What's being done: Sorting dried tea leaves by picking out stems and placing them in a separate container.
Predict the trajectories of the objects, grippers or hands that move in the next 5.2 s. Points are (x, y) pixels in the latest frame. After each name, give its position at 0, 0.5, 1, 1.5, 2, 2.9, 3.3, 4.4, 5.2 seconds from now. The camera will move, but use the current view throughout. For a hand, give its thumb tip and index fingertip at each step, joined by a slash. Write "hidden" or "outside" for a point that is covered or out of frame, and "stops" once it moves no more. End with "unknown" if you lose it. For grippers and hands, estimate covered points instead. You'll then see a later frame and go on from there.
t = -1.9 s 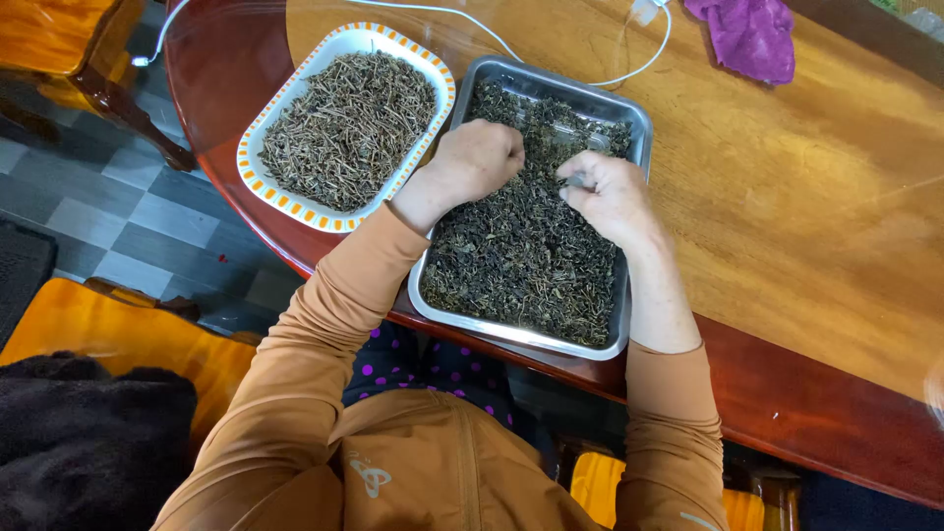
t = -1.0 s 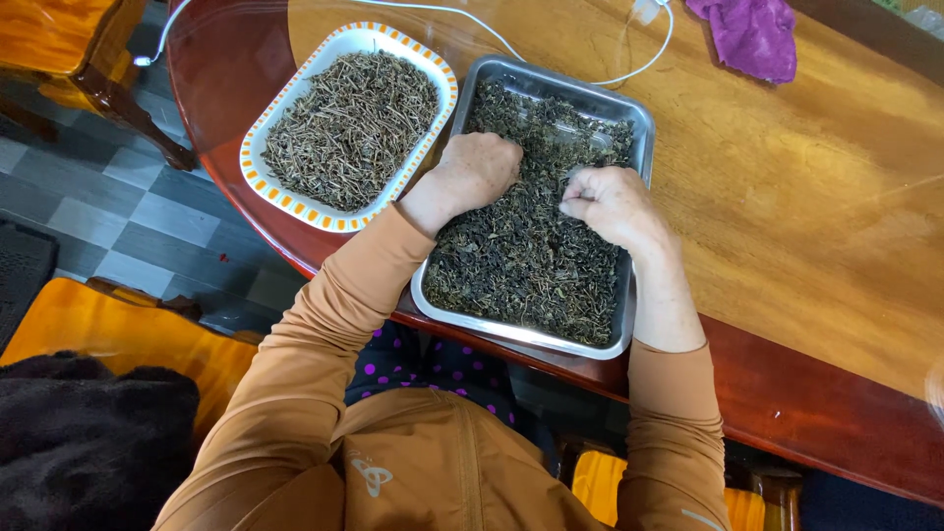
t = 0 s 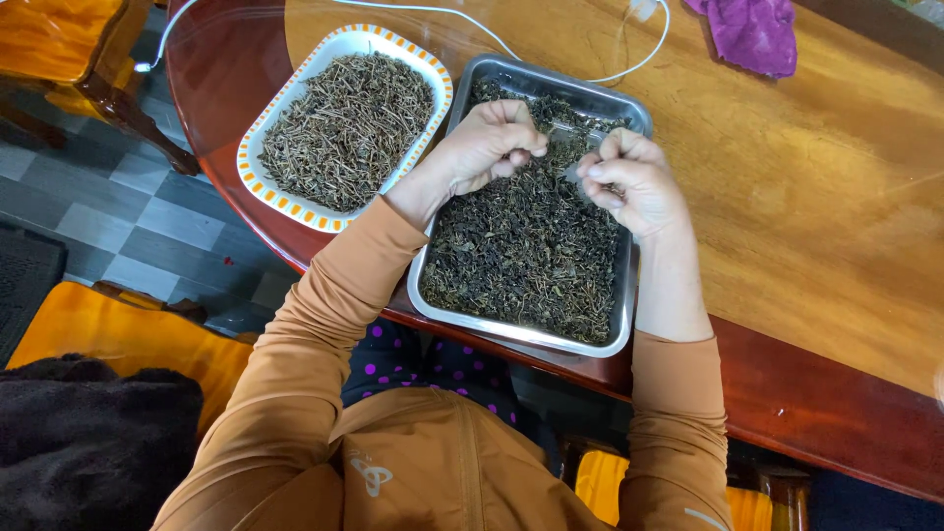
left hand: (546, 141)/(532, 138) (532, 139)/(538, 116) (524, 180)/(526, 179) (531, 170)/(532, 166) (531, 162)/(538, 160) (521, 163)/(526, 159) (516, 179)/(514, 180) (542, 158)/(544, 153) (538, 153)/(540, 159)
right hand: (589, 171)/(610, 164) (555, 215)/(557, 213) (546, 190)/(542, 178) (579, 178)/(576, 170) (572, 183)/(568, 183) (592, 189)/(586, 189) (590, 176)/(593, 173) (567, 183)/(565, 178) (550, 206)/(550, 195)

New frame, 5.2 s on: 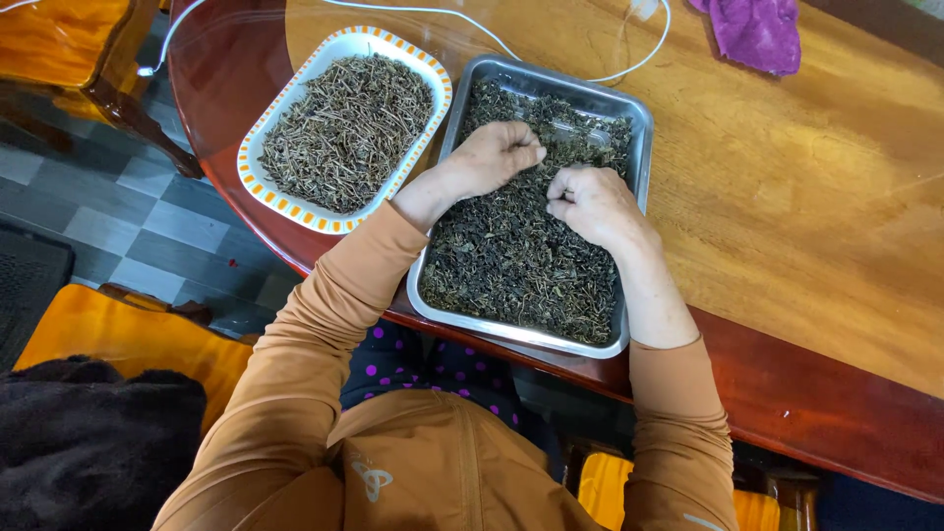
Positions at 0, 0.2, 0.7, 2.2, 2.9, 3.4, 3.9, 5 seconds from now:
left hand: (539, 153)/(540, 158) (540, 131)/(541, 142) (532, 179)/(534, 171) (507, 169)/(512, 169) (513, 157)/(510, 161) (522, 160)/(515, 160) (516, 141)/(516, 141) (514, 152)/(515, 157)
right hand: (551, 205)/(550, 194) (557, 198)/(552, 189) (572, 167)/(573, 178) (590, 156)/(590, 156) (570, 190)/(566, 197) (590, 158)/(587, 164) (577, 175)/(560, 178) (560, 179)/(557, 173)

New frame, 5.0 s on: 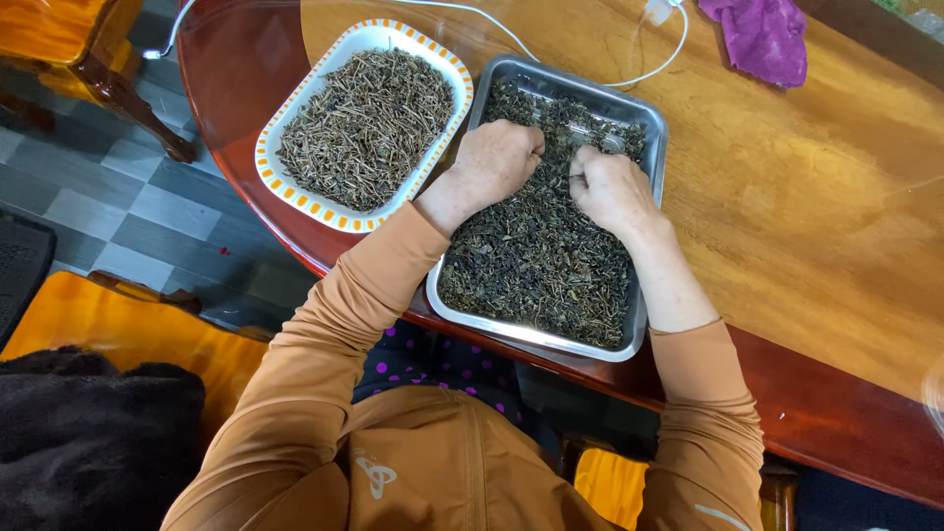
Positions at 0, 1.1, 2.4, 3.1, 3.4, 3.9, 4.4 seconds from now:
left hand: (535, 154)/(535, 159) (544, 188)/(542, 188) (581, 177)/(582, 170) (563, 111)/(561, 120) (558, 121)/(565, 121) (586, 176)/(588, 165) (550, 164)/(549, 160)
right hand: (579, 182)/(575, 175) (588, 190)/(584, 192) (585, 172)/(588, 174) (582, 199)/(581, 189) (587, 188)/(583, 186) (601, 168)/(598, 175) (578, 219)/(576, 208)

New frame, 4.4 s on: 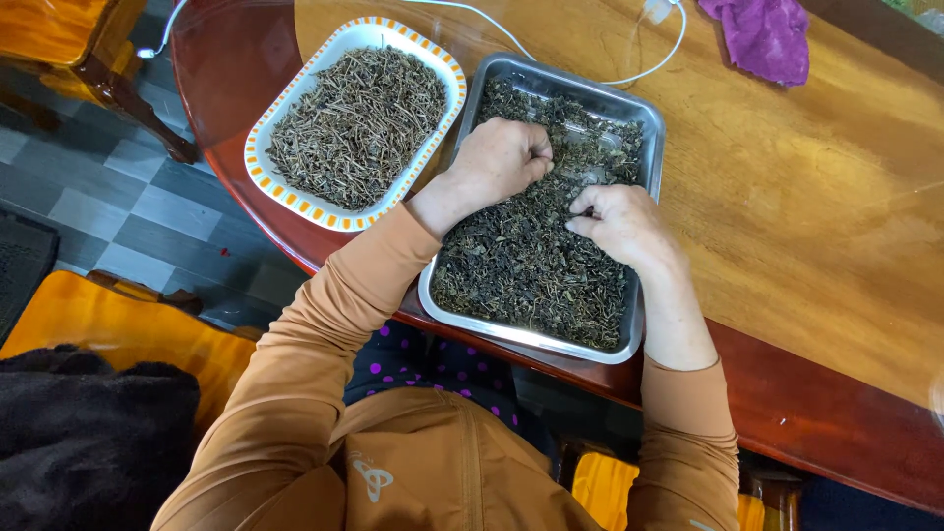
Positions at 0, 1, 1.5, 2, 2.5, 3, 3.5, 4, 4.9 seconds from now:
small bunch of tea stems: hidden (621, 213) hidden hidden hidden hidden (480, 102) hidden hidden
left hand: (546, 165)/(545, 160) (550, 206)/(548, 207) (555, 178)/(560, 178) (546, 171)/(549, 164) (544, 173)/(548, 165) (547, 159)/(551, 153) (403, 12)/(395, 12) (444, 69)/(427, 34) (543, 175)/(553, 164)
right hand: (574, 221)/(572, 209) (603, 185)/(597, 182) (581, 214)/(579, 204) (605, 186)/(610, 188) (647, 165)/(662, 168) (657, 173)/(672, 173) (503, 6)/(451, 43) (645, 111)/(644, 101) (644, 172)/(657, 146)

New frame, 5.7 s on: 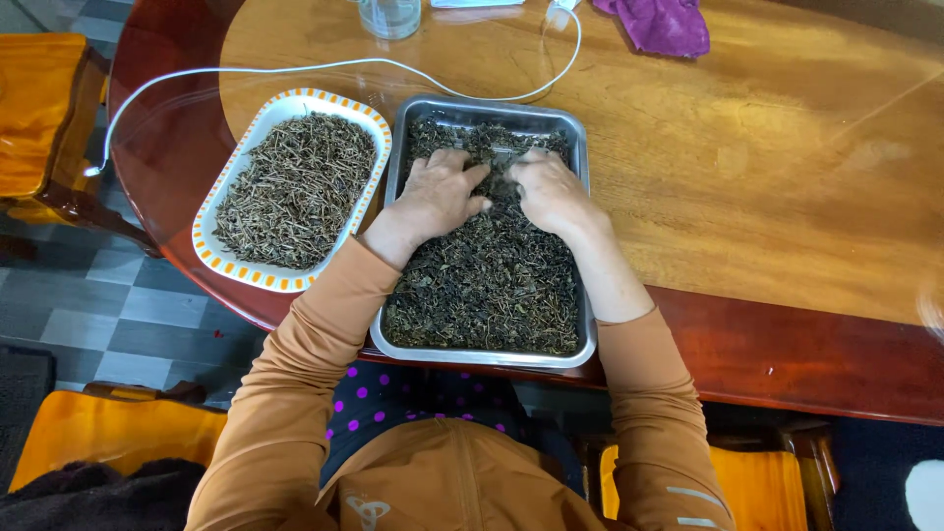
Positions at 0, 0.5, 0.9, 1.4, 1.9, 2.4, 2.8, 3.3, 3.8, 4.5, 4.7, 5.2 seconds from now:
left hand: (488, 203)/(487, 171) (497, 226)/(498, 214) (498, 201)/(499, 199) (491, 184)/(495, 175) (488, 187)/(494, 179) (485, 206)/(487, 201) (490, 210)/(488, 208) (488, 187)/(483, 187) (487, 181)/(487, 177) (482, 185)/(482, 181) (481, 165)/(481, 166) (475, 149)/(475, 149)
right hand: (524, 191)/(509, 186) (511, 243)/(518, 213) (515, 194)/(516, 184) (533, 188)/(529, 165) (512, 200)/(503, 202) (500, 223)/(502, 214) (520, 194)/(519, 195) (502, 200)/(495, 195) (522, 185)/(518, 183) (513, 198)/(506, 200) (496, 226)/(495, 221) (510, 209)/(506, 210)

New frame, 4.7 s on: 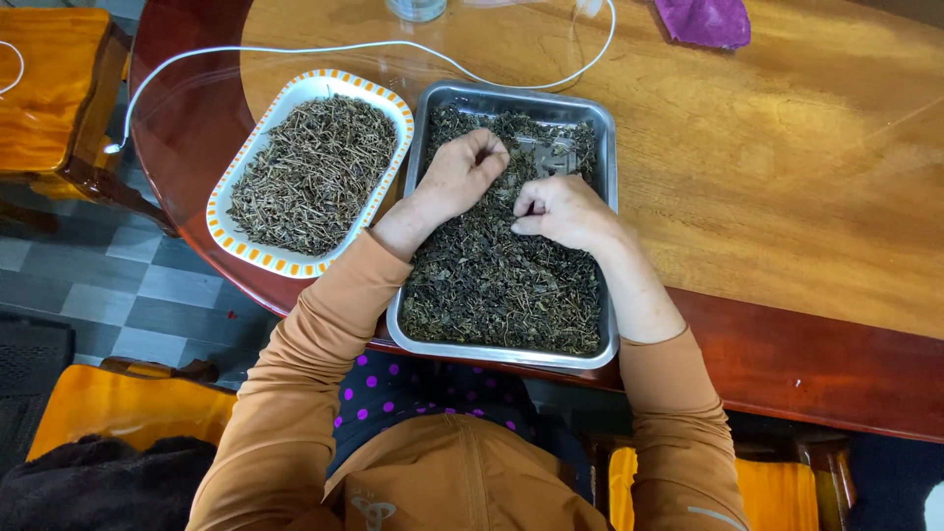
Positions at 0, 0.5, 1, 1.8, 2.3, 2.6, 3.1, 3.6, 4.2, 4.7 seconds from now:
left hand: (504, 157)/(504, 158) (500, 140)/(500, 140) (504, 149)/(507, 143) (511, 200)/(512, 200) (517, 206)/(526, 202) (515, 217)/(519, 218) (508, 196)/(510, 193) (508, 172)/(515, 172) (508, 166)/(509, 169) (513, 186)/(518, 179)
right hand: (517, 222)/(516, 217) (533, 204)/(529, 206) (536, 198)/(527, 200) (526, 217)/(519, 207) (563, 175)/(561, 167) (575, 178)/(561, 182) (550, 209)/(548, 212) (531, 205)/(528, 197) (556, 181)/(562, 171) (534, 189)/(527, 188)

